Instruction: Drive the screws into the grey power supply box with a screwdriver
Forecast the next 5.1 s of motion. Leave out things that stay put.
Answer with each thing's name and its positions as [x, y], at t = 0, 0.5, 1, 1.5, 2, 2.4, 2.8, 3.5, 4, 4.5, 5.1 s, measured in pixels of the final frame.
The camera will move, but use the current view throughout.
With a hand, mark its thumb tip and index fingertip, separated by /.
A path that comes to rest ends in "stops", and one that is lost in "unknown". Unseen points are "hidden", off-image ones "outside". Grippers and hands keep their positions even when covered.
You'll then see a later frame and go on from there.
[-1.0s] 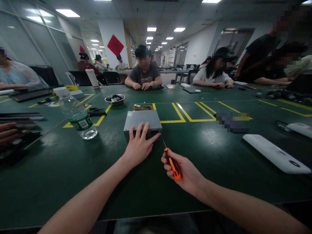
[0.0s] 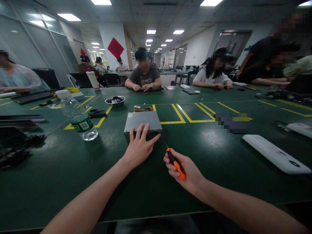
orange and black screwdriver: [174, 161] [175, 160] [175, 161] [175, 161] [166, 161] [166, 161] [165, 160] [158, 161] [156, 158] stops
left hand: [152, 144]/[160, 134] [151, 143]/[159, 133] [150, 143]/[160, 133] [149, 142]/[158, 132] [146, 138]/[149, 127] [147, 138]/[150, 127] [147, 139]/[150, 127] [152, 140]/[155, 139] [149, 139]/[153, 130] [146, 137]/[149, 129] [146, 137]/[149, 129]
right hand: [170, 151]/[168, 155] [172, 150]/[168, 155] [172, 150]/[169, 155] [172, 149]/[168, 157] [162, 151]/[159, 160] [162, 150]/[159, 158] [162, 149]/[158, 157] [164, 178]/[158, 159] [157, 181]/[145, 185] [157, 171]/[151, 170] [161, 170]/[150, 166]

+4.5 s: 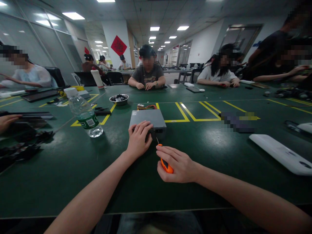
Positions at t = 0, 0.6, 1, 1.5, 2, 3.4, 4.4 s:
orange and black screwdriver: [163, 157] [164, 156] [166, 150] [163, 162] [157, 160] stops
right hand: [162, 168]/[156, 167] [166, 166]/[155, 163] [163, 159]/[163, 153] [159, 156]/[161, 157] [155, 149]/[152, 152] [158, 151]/[155, 151] [158, 152]/[154, 152]

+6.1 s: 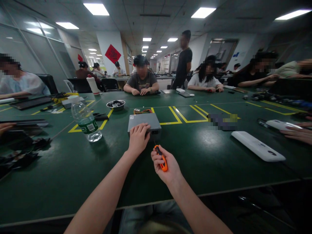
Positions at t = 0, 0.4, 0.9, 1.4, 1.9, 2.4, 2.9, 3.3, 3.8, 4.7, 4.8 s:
orange and black screwdriver: [160, 156] [168, 156] [169, 156] [168, 155] [167, 157] [166, 157] [167, 157] [166, 157] [168, 156] [166, 157] [166, 157]
left hand: [149, 133]/[151, 127] [148, 133]/[150, 127] [148, 133]/[150, 127] [148, 133]/[151, 127] [146, 134]/[151, 128] [146, 134]/[151, 128] [146, 134]/[151, 128] [145, 134]/[150, 128] [145, 134]/[150, 128] [154, 138]/[156, 126] [154, 138]/[157, 126]
right hand: [158, 147]/[156, 148] [167, 148]/[165, 149] [168, 147]/[166, 149] [166, 147]/[166, 148] [165, 148]/[164, 149] [163, 150]/[162, 149] [165, 149]/[163, 149] [165, 149]/[161, 149] [167, 148]/[163, 148] [164, 149]/[161, 150] [165, 149]/[160, 149]

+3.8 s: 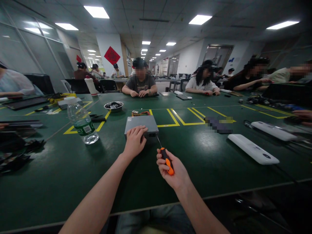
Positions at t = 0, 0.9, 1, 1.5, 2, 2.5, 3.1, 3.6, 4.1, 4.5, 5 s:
orange and black screwdriver: [166, 159] [163, 160] [163, 160] [166, 160] [167, 157] [169, 156] [171, 165] [159, 163] [157, 160] stops
left hand: [143, 137]/[148, 130] [151, 140]/[154, 128] [152, 141]/[155, 129] [152, 146]/[157, 138] [152, 147]/[158, 137] [153, 147]/[157, 137] [151, 146]/[158, 137] [143, 136]/[146, 128] [144, 136]/[147, 129] [143, 136]/[147, 129] [145, 138]/[148, 129]
right hand: [164, 151]/[161, 151] [162, 152]/[159, 153] [162, 152]/[158, 152] [165, 152]/[161, 152] [166, 151]/[163, 150] [167, 149]/[164, 150] [169, 155]/[165, 155] [157, 153]/[154, 154] [155, 151]/[150, 152] stops

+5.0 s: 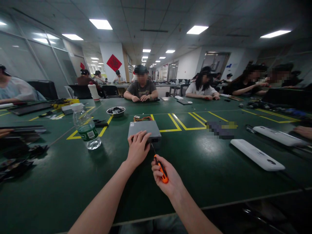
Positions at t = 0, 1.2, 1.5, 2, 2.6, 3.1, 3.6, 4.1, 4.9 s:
orange and black screwdriver: [160, 167] [157, 160] [160, 160] [160, 160] [162, 158] [162, 157] [163, 156] [162, 159] [161, 155]
left hand: [148, 143]/[151, 135] [150, 144]/[153, 144] [149, 143]/[154, 137] [147, 143]/[151, 134] stops
right hand: [157, 156]/[156, 158] [157, 174]/[149, 176] [161, 170]/[153, 172] [162, 173]/[153, 171] [163, 167]/[159, 166] [162, 166]/[159, 165] [162, 165]/[160, 165] [161, 167]/[157, 167] [162, 162]/[160, 162]

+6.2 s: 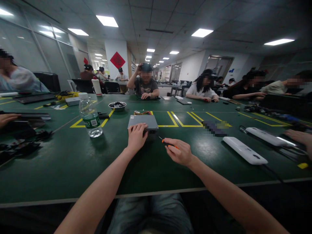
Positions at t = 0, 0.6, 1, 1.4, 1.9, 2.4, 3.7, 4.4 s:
orange and black screwdriver: [167, 144] [167, 143] [161, 150] [161, 146] [164, 144] [166, 147] [162, 149] [162, 145]
right hand: [167, 149]/[167, 150] [166, 148]/[163, 148] [161, 156]/[156, 154] [164, 153]/[162, 147] [166, 151]/[162, 146] [164, 152]/[170, 151] [162, 153]/[161, 147] [166, 152]/[161, 139]

